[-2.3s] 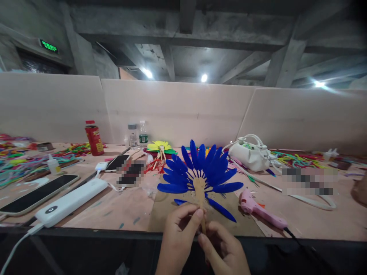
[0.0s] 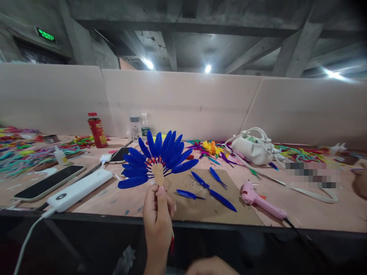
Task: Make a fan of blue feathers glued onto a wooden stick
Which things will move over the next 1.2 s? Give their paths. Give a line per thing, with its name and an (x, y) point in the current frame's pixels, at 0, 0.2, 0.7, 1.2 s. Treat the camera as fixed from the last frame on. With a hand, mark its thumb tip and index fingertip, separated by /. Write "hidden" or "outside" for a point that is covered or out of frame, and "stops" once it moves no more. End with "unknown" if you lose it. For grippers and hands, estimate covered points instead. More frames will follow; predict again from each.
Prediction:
blue feather fan with wooden handle: (157, 167) (155, 167) (196, 170) (203, 172)
long blue feather: (222, 200) (222, 200) (224, 195) (232, 188)
left hand: (162, 186)/(168, 198) (161, 185)/(167, 197) (196, 197)/(202, 212) (204, 199)/(210, 212)

